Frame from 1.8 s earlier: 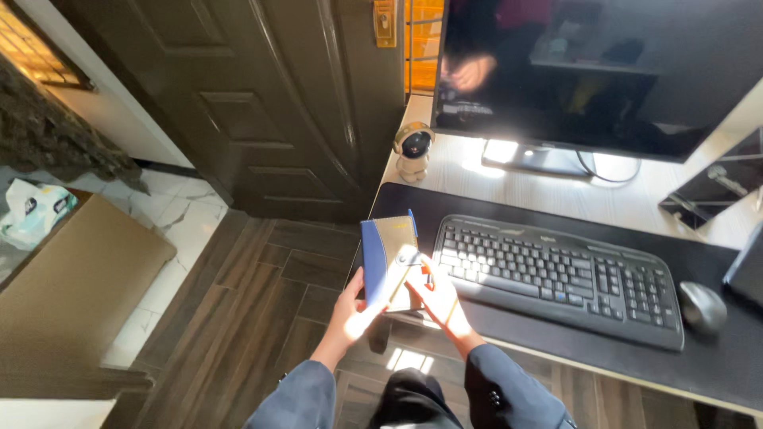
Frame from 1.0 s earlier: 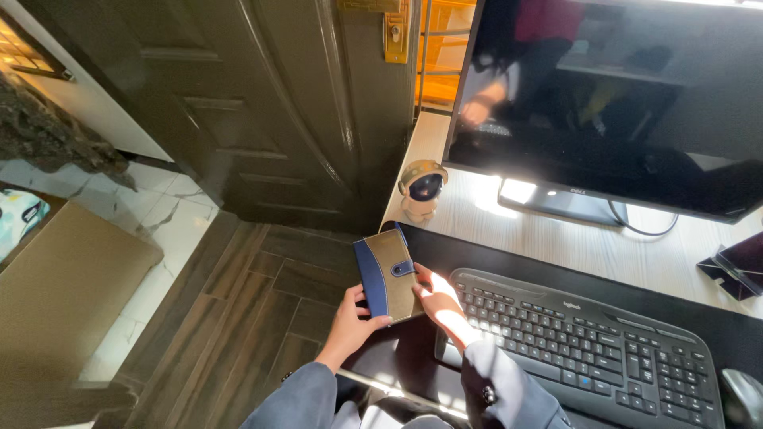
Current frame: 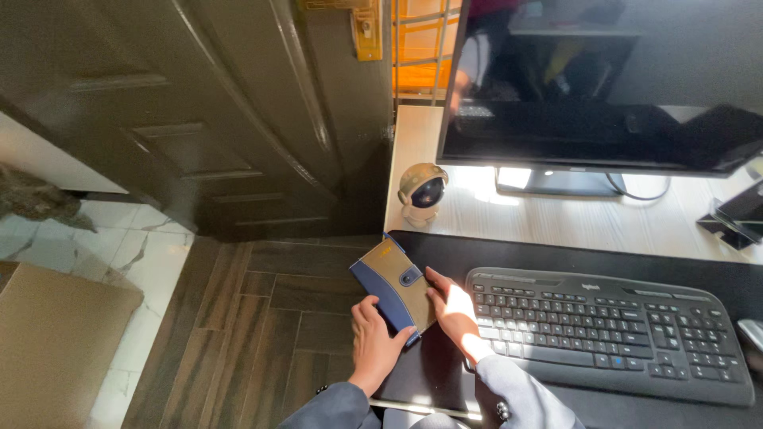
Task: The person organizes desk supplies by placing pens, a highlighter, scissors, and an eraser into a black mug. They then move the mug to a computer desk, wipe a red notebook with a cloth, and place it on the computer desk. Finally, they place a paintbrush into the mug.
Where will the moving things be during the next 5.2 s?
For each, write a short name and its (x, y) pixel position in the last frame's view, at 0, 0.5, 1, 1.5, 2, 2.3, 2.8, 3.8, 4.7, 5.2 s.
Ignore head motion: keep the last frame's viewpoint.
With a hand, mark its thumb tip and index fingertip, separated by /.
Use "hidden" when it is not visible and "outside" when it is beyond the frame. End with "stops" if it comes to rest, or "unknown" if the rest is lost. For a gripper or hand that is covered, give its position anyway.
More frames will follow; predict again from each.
blue and tan diary: (395, 290) (391, 287) (386, 294) (396, 290) (421, 294) stops
left hand: (411, 331)/(374, 300) (377, 292)/(341, 260) (377, 300)/(343, 269) (430, 311)/(414, 270) (500, 366)/(480, 305) (499, 353)/(481, 304) (511, 352)/(490, 301) (507, 337)/(484, 296) (496, 337)/(469, 293) (503, 329)/(475, 301)
right hand: (429, 291)/(428, 270) (410, 328)/(429, 280) (410, 334)/(428, 286) (451, 336)/(465, 304) (608, 364)/(647, 347) (624, 358)/(693, 347) (625, 353)/(689, 338) (626, 352)/(678, 335) (690, 349)/(755, 341) (731, 359)/(755, 331)

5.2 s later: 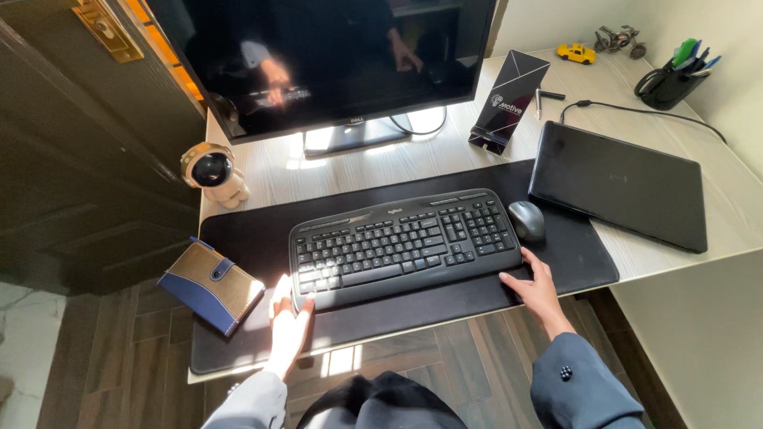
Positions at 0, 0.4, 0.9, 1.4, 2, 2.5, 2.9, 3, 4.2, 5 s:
black laptop: (619, 182) (619, 182) (619, 182) (619, 182) (601, 193) (597, 195) (594, 193) (595, 193) (593, 191) (598, 187)
gray computer mouse: (526, 220) (526, 220) (526, 220) (526, 220) (526, 220) (526, 220) (526, 220) (526, 220) (526, 220) (508, 224)
left hand: (312, 299)/(288, 280) (312, 299)/(283, 281) (335, 293)/(319, 266) (478, 232)/(468, 201) (542, 206)/(518, 177) (541, 218)/(516, 177) (545, 215)/(525, 178) (547, 215)/(526, 179) (556, 210)/(534, 174) (547, 229)/(532, 189)
right hand: (505, 276)/(522, 249) (503, 279)/(516, 250) (483, 301)/(503, 268) (604, 271)/(643, 253) (655, 270)/(698, 242) (653, 261)/(699, 235) (655, 256)/(696, 231) (656, 255)/(696, 230) (667, 248)/(703, 226) (599, 238)/(618, 210)

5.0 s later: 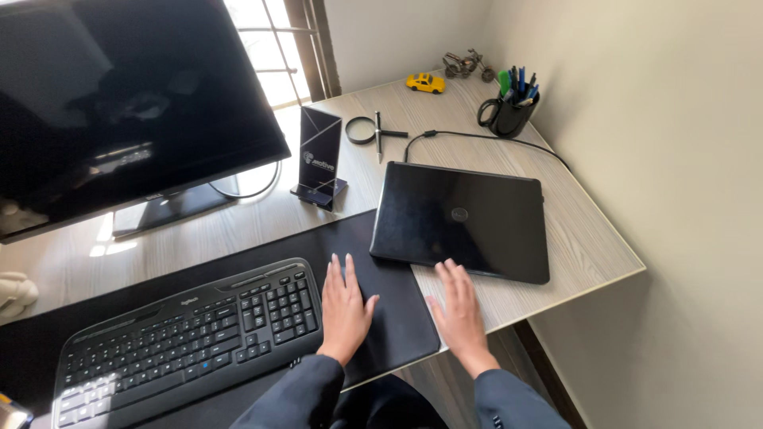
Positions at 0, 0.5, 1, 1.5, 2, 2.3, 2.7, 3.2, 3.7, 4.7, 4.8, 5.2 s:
gray computer mouse: (338, 291) (340, 293) (355, 294) (365, 290) (364, 297) (364, 297) (364, 297) (364, 297) hidden hidden hidden hidden
left hand: (374, 296)/(345, 258) (344, 321)/(321, 288) (347, 337)/(333, 291) (343, 348)/(336, 301) (356, 393)/(377, 356) outside outside outside unknown
right hand: (428, 297)/(442, 264) (346, 325)/(358, 287) (360, 325)/(368, 293) (362, 327)/(382, 294) outside/(467, 407) outside outside unknown

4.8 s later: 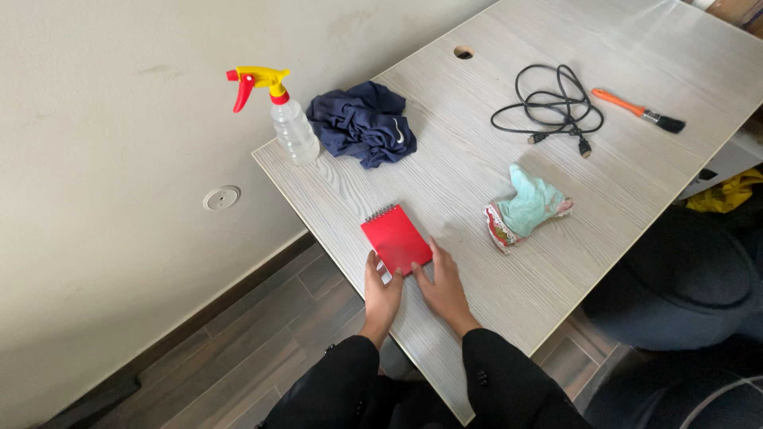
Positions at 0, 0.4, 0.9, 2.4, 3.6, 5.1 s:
red spiral notebook: (396, 240) (434, 261) (432, 253) (422, 240) (413, 267) (414, 330)
mint green cloth with pink trim: (526, 207) (528, 199) (489, 207) (453, 268) (439, 251) (450, 245)
left hand: (399, 269)/(369, 250) (430, 280)/(411, 267) (452, 297)/(392, 243) (439, 289)/(388, 240) (392, 246)/(414, 242) (373, 338)/(396, 298)
right hand: (413, 267)/(432, 237) (470, 246)/(474, 232) (495, 225)/(507, 183) (464, 300)/(450, 275) (442, 260)/(428, 256) (448, 280)/(435, 246)

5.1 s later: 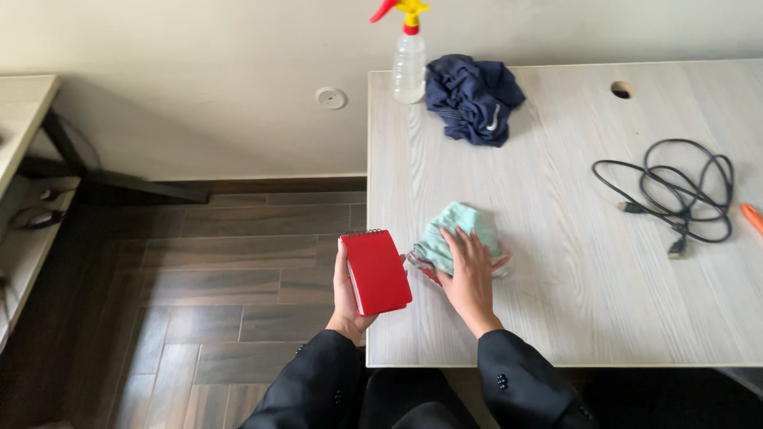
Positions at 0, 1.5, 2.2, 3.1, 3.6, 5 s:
red spiral notebook: (376, 272) outside outside outside outside outside
left hand: (337, 242)/(381, 237) outside outside outside outside outside
right hand: (437, 266)/(446, 227) outside outside outside outside outside

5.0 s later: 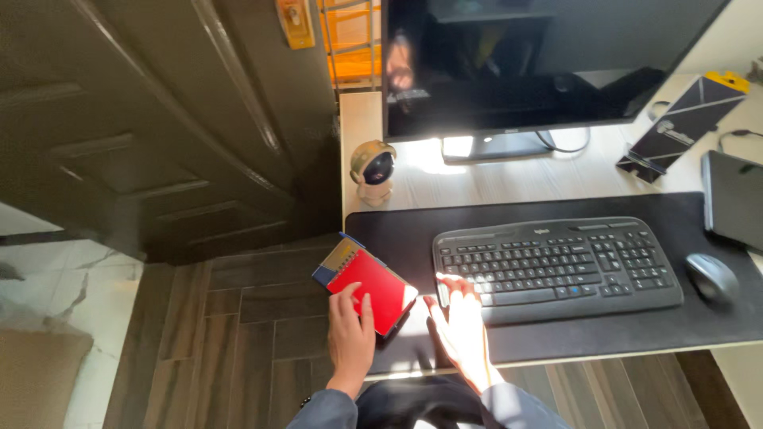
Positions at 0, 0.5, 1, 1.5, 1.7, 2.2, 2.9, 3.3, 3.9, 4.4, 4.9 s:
red spiral notebook: (372, 291) (391, 270) (391, 270) (391, 270) (391, 270) hidden hidden hidden hidden hidden hidden
left hand: (367, 299)/(357, 284) (481, 337)/(481, 319) (611, 414)/(618, 371) outside outside outside outside unknown
right hand: (428, 302)/(442, 276) (527, 350)/(544, 329) outside outside outside outside outside unknown

